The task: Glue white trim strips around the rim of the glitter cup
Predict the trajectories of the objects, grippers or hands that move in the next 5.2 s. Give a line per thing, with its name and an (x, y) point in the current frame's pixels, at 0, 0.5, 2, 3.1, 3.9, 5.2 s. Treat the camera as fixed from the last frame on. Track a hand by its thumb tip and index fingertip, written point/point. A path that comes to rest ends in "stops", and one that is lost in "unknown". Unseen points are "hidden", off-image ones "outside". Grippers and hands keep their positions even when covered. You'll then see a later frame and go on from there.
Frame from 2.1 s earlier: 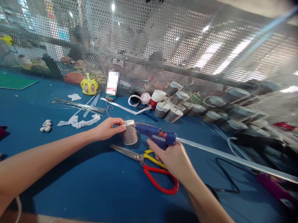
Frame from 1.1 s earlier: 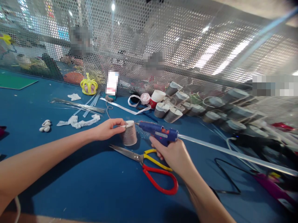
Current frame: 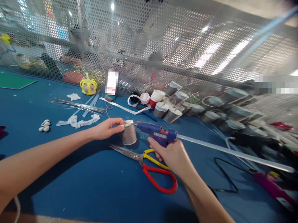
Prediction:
silver glitter cup: (129, 134) (129, 134) (131, 132) (131, 140) (133, 147) (127, 149)
blue hot glue gun: (159, 133) (159, 133) (151, 128) (146, 128) stops
thin white trim strip: (125, 125) (125, 125) (128, 133) (136, 131) (136, 132) (131, 135)
left hand: (125, 127)/(121, 131) (124, 128)/(121, 131) (127, 135)/(126, 137) (130, 132)/(127, 136) (130, 135)/(128, 138) (131, 142)/(129, 142)
right hand: (148, 138)/(154, 149) (149, 138)/(153, 148) (150, 129)/(154, 138) (149, 127)/(147, 128) (147, 130)/(149, 135) (139, 136)/(143, 140)

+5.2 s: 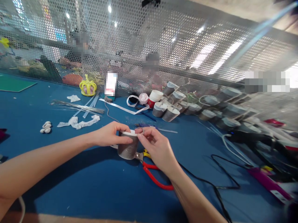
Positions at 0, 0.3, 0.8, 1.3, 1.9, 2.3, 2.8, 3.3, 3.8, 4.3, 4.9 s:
silver glitter cup: (128, 147) (127, 147) (129, 148) (132, 151) (132, 137) (131, 137) (129, 133) stops
blue hot glue gun: (147, 125) (147, 125) (147, 125) (150, 127) (152, 129) (164, 122) (157, 133) (155, 134) (153, 134) (155, 134) (156, 133)
thin white trim strip: (131, 134) (130, 135) (137, 135) (117, 120) (131, 130) (128, 128) (127, 125) stops
left hand: (132, 141)/(130, 141) (130, 139)/(130, 141) (130, 140)/(129, 143) (134, 142)/(130, 145) (129, 133)/(127, 135) (128, 132)/(125, 134) (127, 127)/(124, 132) stops
right hand: (139, 135)/(143, 139) (137, 136)/(141, 141) (141, 122)/(141, 124) (103, 102)/(104, 102) (156, 137)/(157, 138) (156, 130)/(157, 131) (148, 139)/(149, 145) (150, 145)/(145, 141) (150, 144)/(145, 142) (154, 146)/(145, 142) (150, 142)/(146, 143)

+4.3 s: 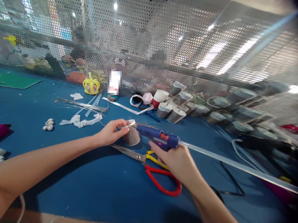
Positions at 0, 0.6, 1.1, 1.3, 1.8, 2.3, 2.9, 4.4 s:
blue hot glue gun: (160, 136) (161, 135) (163, 135) (163, 133) (159, 137) (163, 134) (160, 137) (154, 129)
thin white trim strip: (130, 126) (129, 126) (129, 126) (129, 126) (129, 126) (129, 126) (129, 126) (132, 137)
left hand: (129, 129)/(125, 132) (128, 129)/(124, 132) (128, 129)/(124, 132) (128, 129)/(124, 132) (128, 129)/(124, 132) (128, 129)/(123, 132) (128, 129)/(124, 132) (131, 139)/(131, 142)
right hand: (158, 149)/(149, 144) (154, 145)/(150, 145) (153, 144)/(153, 149) (153, 139)/(158, 149) (153, 147)/(149, 146) (153, 138)/(158, 148) (155, 148)/(150, 145) (155, 128)/(160, 131)

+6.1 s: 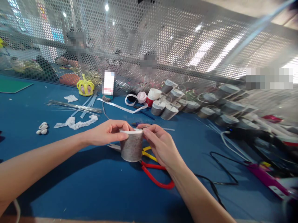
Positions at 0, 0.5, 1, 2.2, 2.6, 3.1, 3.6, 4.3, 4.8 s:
silver glitter cup: (131, 146) (132, 148) (132, 147) (127, 145) (125, 146) (130, 146) (126, 138) (125, 132) (125, 132)
blue hot glue gun: (139, 125) (139, 125) (139, 125) (139, 125) (139, 125) (139, 125) (139, 125) (161, 121) (151, 134)
thin white trim strip: (133, 132) (134, 132) (134, 130) (128, 135) (128, 136) (128, 116) (131, 111) (122, 124) (123, 123)
left hand: (130, 135)/(124, 139) (129, 135)/(125, 138) (129, 134)/(124, 138) (127, 139)/(128, 141) (125, 139)/(126, 142) (127, 140)/(128, 143) (126, 133)/(125, 133) (122, 128)/(122, 128) (123, 125)/(121, 128)
right hand: (144, 129)/(147, 134) (145, 130)/(146, 132) (146, 129)/(147, 133) (135, 135)/(139, 141) (134, 133)/(137, 136) (123, 92)/(122, 89) (139, 104)/(140, 108) (154, 128)/(156, 130) (146, 143)/(144, 140)

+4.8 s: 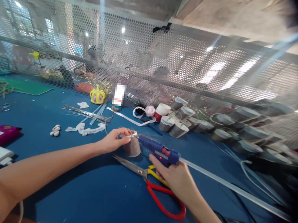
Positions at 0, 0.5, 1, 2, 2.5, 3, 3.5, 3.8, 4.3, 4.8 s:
blue hot glue gun: (161, 152) (159, 152) (160, 151) (161, 150) (163, 149) (161, 151) (163, 149) (163, 149) (160, 152) (163, 146)
right hand: (153, 160)/(151, 156) (153, 162)/(149, 157) (154, 163)/(150, 157) (166, 168)/(151, 159) (165, 167)/(150, 158) (161, 166)/(150, 160) (157, 162)/(152, 158) (160, 164)/(151, 160) (158, 167)/(149, 161) (154, 150)/(156, 159)

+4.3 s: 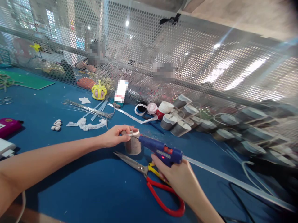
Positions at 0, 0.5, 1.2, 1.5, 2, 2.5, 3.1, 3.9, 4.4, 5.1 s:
silver glitter cup: (133, 144) (133, 144) (132, 143) (132, 145) (132, 146) (132, 144) (132, 150) (128, 148) (129, 151) (130, 154)
blue hot glue gun: (163, 150) (167, 144) (156, 139) (150, 138) stops
thin white trim strip: (131, 134) (131, 135) (132, 138) (133, 141) (135, 137) (138, 134) (140, 136) (137, 136) (138, 138) (136, 143)
left hand: (134, 138)/(128, 139) (133, 138)/(128, 139) (129, 140)/(129, 140) (130, 144)/(130, 145) (130, 144)/(131, 145) (132, 138)/(129, 138) (132, 138)/(127, 137) (130, 137)/(126, 135) (130, 138)/(128, 136) (134, 150)/(134, 145)
right hand: (159, 165)/(150, 158) (156, 148)/(158, 157) (157, 140)/(160, 149) (148, 131)/(146, 136) (135, 129)/(134, 133) (150, 130)/(152, 128) (151, 139)/(152, 140) (148, 143)/(148, 146) (147, 144)/(149, 149) (144, 148)/(148, 153)

